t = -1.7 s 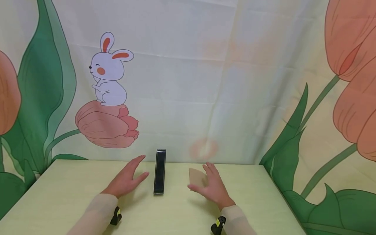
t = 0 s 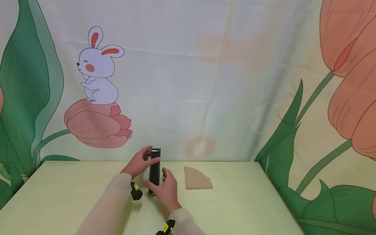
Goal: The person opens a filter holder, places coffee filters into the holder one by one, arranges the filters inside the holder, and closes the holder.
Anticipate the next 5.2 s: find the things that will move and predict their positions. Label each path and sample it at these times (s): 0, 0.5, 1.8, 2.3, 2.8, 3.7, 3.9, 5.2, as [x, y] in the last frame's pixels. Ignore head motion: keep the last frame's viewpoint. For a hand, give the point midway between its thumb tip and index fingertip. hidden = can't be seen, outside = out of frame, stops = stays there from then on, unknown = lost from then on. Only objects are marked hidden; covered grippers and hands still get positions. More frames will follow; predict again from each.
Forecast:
black filter holder with clear lid: [154, 171] [155, 171] [155, 172] [155, 180] [158, 188] [155, 202] [155, 205] [154, 207]
left hand: [155, 148] [158, 151] [156, 154] [155, 162] [155, 172] [153, 193] [153, 196] [152, 199]
right hand: [154, 167] [150, 170] [154, 174] [157, 180] [159, 186] [159, 197] [158, 200] [157, 201]

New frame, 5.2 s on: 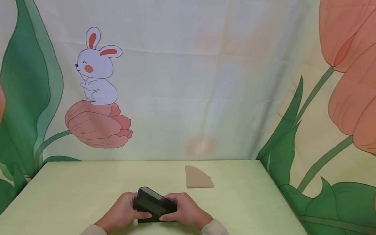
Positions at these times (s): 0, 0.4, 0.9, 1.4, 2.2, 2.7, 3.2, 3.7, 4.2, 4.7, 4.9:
right hand: [158, 200] [158, 200] [156, 199] [143, 186] [151, 182] [167, 178] [180, 179] [188, 183] stops

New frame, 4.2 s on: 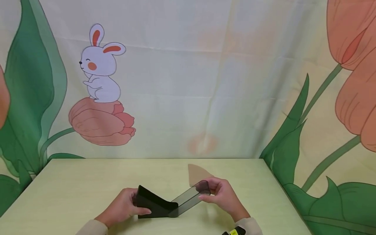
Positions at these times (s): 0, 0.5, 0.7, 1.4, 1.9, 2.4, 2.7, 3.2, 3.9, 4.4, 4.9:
right hand: [193, 183] [193, 183] [194, 181] [198, 160] [194, 165] stops

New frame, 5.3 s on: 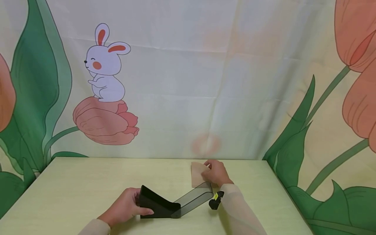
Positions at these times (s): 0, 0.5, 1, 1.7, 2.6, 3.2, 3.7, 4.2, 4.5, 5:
brown paper coffee filter: [200, 174] [199, 175] [201, 173] [202, 167] [177, 174] [166, 190] [162, 197] [160, 199] [159, 199] [156, 200]
right hand: [198, 165] [197, 165] [199, 164] [198, 157] [178, 163] [167, 176] [163, 184] [161, 188] [160, 191] [159, 195]

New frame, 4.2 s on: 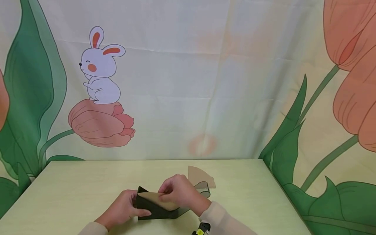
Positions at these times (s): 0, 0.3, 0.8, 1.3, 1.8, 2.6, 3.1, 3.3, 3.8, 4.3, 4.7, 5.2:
right hand: [158, 189] [157, 192] [156, 196] [156, 197] [156, 195] [170, 172] [190, 161] [194, 163] [196, 166] stops

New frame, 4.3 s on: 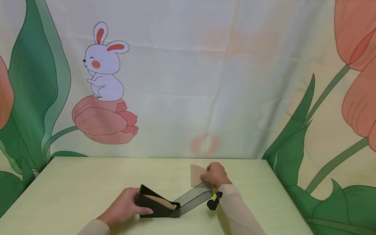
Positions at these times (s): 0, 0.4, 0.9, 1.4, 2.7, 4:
brown paper coffee filter: [199, 176] [199, 175] [199, 175] [199, 175] [202, 169] [183, 171]
right hand: [198, 167] [198, 168] [198, 166] [198, 166] [199, 160] [184, 162]

